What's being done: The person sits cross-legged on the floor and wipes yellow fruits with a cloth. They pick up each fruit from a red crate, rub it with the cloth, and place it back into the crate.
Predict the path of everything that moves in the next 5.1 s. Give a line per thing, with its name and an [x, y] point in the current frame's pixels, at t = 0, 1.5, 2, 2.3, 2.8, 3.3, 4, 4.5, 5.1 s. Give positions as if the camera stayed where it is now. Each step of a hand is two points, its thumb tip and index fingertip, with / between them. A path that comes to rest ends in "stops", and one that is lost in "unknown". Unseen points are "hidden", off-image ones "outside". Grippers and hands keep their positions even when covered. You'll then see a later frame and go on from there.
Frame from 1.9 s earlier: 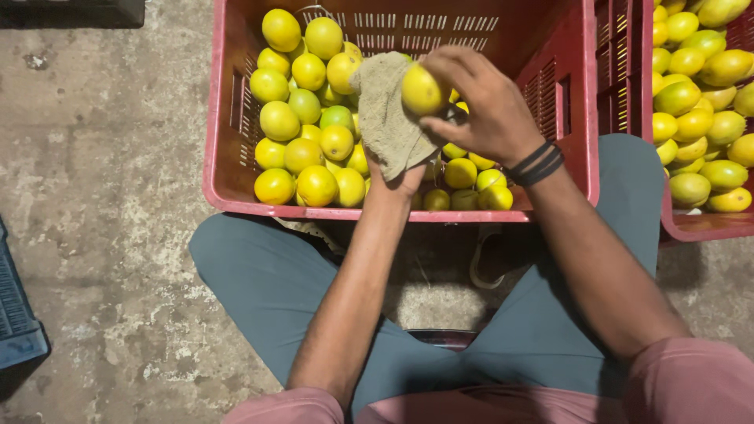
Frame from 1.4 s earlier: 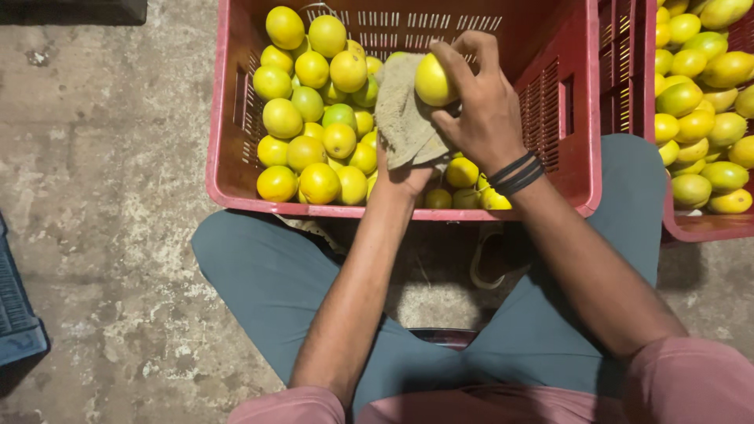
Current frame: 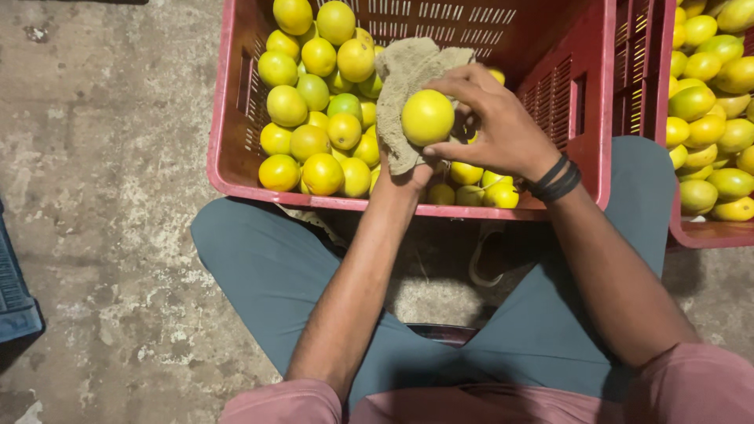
beige cloth: [403, 88] [404, 91] [403, 86] [422, 109] [410, 87] [412, 81] [399, 86] stops
yellow fruit: [428, 117] [431, 108] [415, 122] [451, 65] [403, 120] [404, 116] [390, 111] [392, 114] [387, 130]
left hand: [403, 89]/[433, 74] [395, 89]/[431, 71] [408, 91]/[443, 82] [409, 86]/[444, 67] [415, 88]/[445, 70] [422, 87]/[451, 70] [391, 95]/[420, 73] [398, 93]/[425, 74] [405, 92]/[437, 76]
right hand: [431, 153]/[429, 89] [435, 132]/[443, 75] [434, 145]/[446, 91] [455, 88]/[478, 29] [451, 146]/[441, 73] [434, 146]/[450, 87] [427, 152]/[432, 94] [420, 142]/[421, 81] [420, 151]/[417, 92]

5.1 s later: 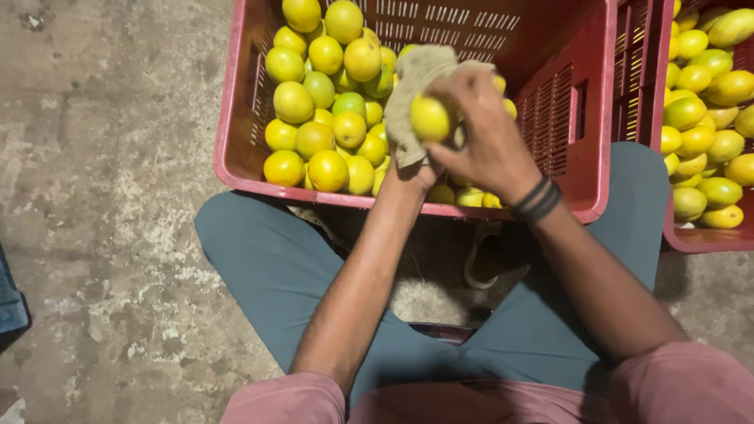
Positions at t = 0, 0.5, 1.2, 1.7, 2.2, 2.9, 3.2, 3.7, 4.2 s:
beige cloth: [411, 88] [428, 108] [386, 89] [346, 74] [395, 99] [440, 115] [425, 109] [428, 116] [430, 120]
yellow fruit: [430, 118] [478, 91] [731, 32] stops
yellow-green fruit: hidden hidden hidden hidden [481, 40] [479, 89] [456, 123] [463, 108] [453, 88]
left hand: [414, 89]/[447, 74] [405, 96]/[440, 80] [355, 87]/[379, 63] [326, 83]/[342, 57] [355, 97]/[388, 71] [410, 99]/[445, 85] [410, 102]/[445, 94] [419, 96]/[447, 83] [413, 100]/[453, 88]
right hand: [430, 147]/[432, 88] [467, 113]/[490, 64] [612, 32]/outside [427, 174]/[409, 152] [470, 62]/[484, 22] [472, 112]/[484, 64] [458, 145]/[460, 99] [459, 132]/[463, 85] [458, 109]/[474, 65]

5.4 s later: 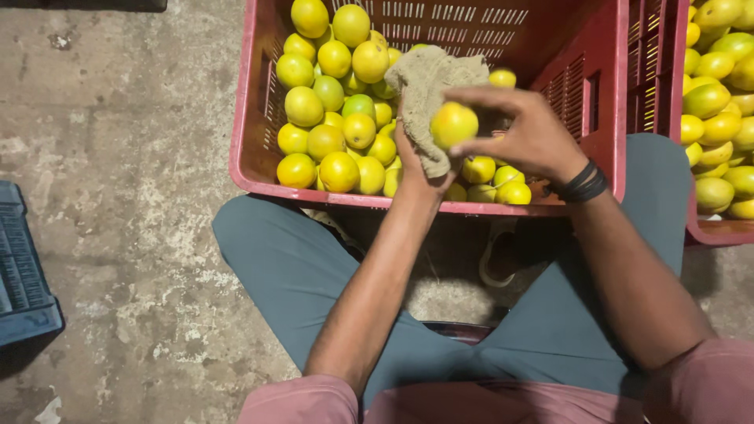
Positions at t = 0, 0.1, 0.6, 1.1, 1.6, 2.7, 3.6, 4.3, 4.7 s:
beige cloth: [429, 94] [430, 112] [427, 88] [431, 90] [429, 102] [424, 93] [433, 117] [426, 104] [438, 92]
yellow-green fruit: [454, 126] [459, 91] [453, 118] [450, 130] [462, 111] [448, 134] [466, 81] [452, 109] [465, 127]
left hand: [403, 96]/[439, 80] [410, 98]/[438, 78] [413, 93]/[447, 77] [419, 102]/[448, 94] [421, 111]/[449, 98] [406, 96]/[443, 77] [421, 101]/[450, 84] stops
right hand: [458, 144]/[452, 92] [469, 105]/[476, 59] [453, 133]/[461, 75] [444, 158]/[440, 101] [452, 135]/[455, 85] [441, 158]/[447, 100] [453, 114]/[468, 61] [447, 116]/[460, 84] [459, 132]/[459, 92]

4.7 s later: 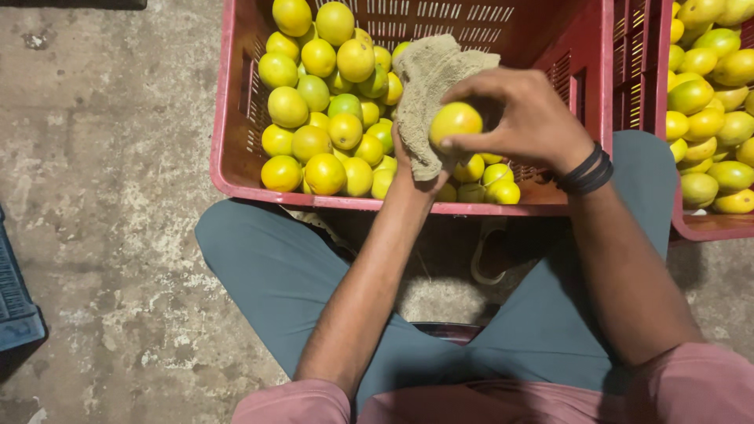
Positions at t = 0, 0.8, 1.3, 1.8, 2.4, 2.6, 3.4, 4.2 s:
beige cloth: [429, 92] [433, 117] [427, 106] [322, 77] [261, 84] [287, 81] [413, 120] [421, 126]
yellow-green fruit: [456, 127] [464, 87] [503, 134] hidden hidden hidden hidden hidden
deep yellow fruit: [324, 174] [324, 174] [324, 174] [338, 177] [353, 180] [357, 181] [448, 119] [461, 109]
left hand: [410, 102]/[442, 86] [416, 100]/[451, 84] [390, 109]/[421, 82] [291, 85]/[310, 46] [250, 93]/[261, 57] [277, 94]/[295, 61] [399, 102]/[429, 83] [403, 110]/[433, 92]
right hand: [450, 133]/[449, 92] [455, 91]/[479, 60] [502, 162]/[489, 111] [665, 39]/[718, 23] [358, 183]/[348, 162] [370, 195]/[355, 157] [457, 147]/[466, 90] [455, 134]/[464, 90]

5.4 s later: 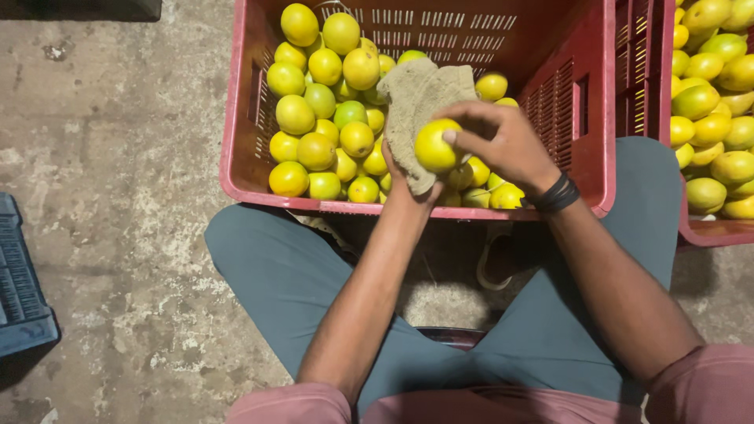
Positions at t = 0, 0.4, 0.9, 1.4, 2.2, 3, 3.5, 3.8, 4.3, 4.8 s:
beige cloth: [422, 106] [411, 116] [428, 120] [429, 104] [427, 103] [427, 126] [413, 100] [404, 99] [423, 118] [409, 100]
deep yellow fruit: [438, 145] [438, 103] [458, 88] [443, 149] [441, 147] [449, 106] [437, 122] [431, 114] [453, 64] [431, 133]
left hand: [394, 110]/[420, 89] [408, 103]/[434, 81] [405, 112]/[430, 92] [412, 111]/[443, 93] [411, 112]/[443, 96] [406, 112]/[437, 92] [402, 104]/[434, 86] [397, 105]/[430, 83] [400, 113]/[426, 91] [405, 99]/[439, 77]
right hand: [448, 136]/[441, 117] [432, 135]/[445, 73] [465, 77]/[470, 55] [451, 155]/[439, 118] [444, 167]/[439, 121] [464, 116]/[470, 69] [443, 140]/[450, 83] [428, 149]/[434, 89] [451, 104]/[468, 44] [432, 149]/[434, 102]

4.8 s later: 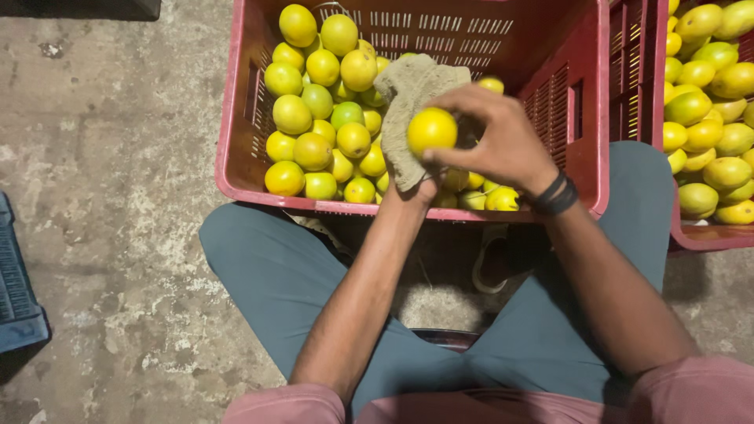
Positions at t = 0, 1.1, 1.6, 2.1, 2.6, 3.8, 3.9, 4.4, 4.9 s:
beige cloth: [410, 100] [410, 106] [417, 119] [420, 120] [402, 112] [413, 123] [419, 117] [376, 103] [369, 98]
deep yellow fruit: [431, 133] [441, 113] [443, 94] [448, 101] [426, 138] [455, 134] [455, 157] hidden hidden
left hand: [405, 99]/[439, 78] [405, 110]/[430, 92] [409, 111]/[435, 91] [395, 103]/[430, 82] [400, 105]/[432, 86] [393, 109]/[424, 87] [393, 111]/[418, 87] [347, 105]/[369, 76] [354, 107]/[372, 85]
right hand: [432, 149]/[434, 102] [432, 141]/[438, 85] [439, 106]/[449, 64] [451, 100]/[460, 55] [436, 159]/[423, 106] [445, 156]/[436, 113] [458, 172]/[445, 129] outside/[741, 15] [451, 187]/[458, 157]

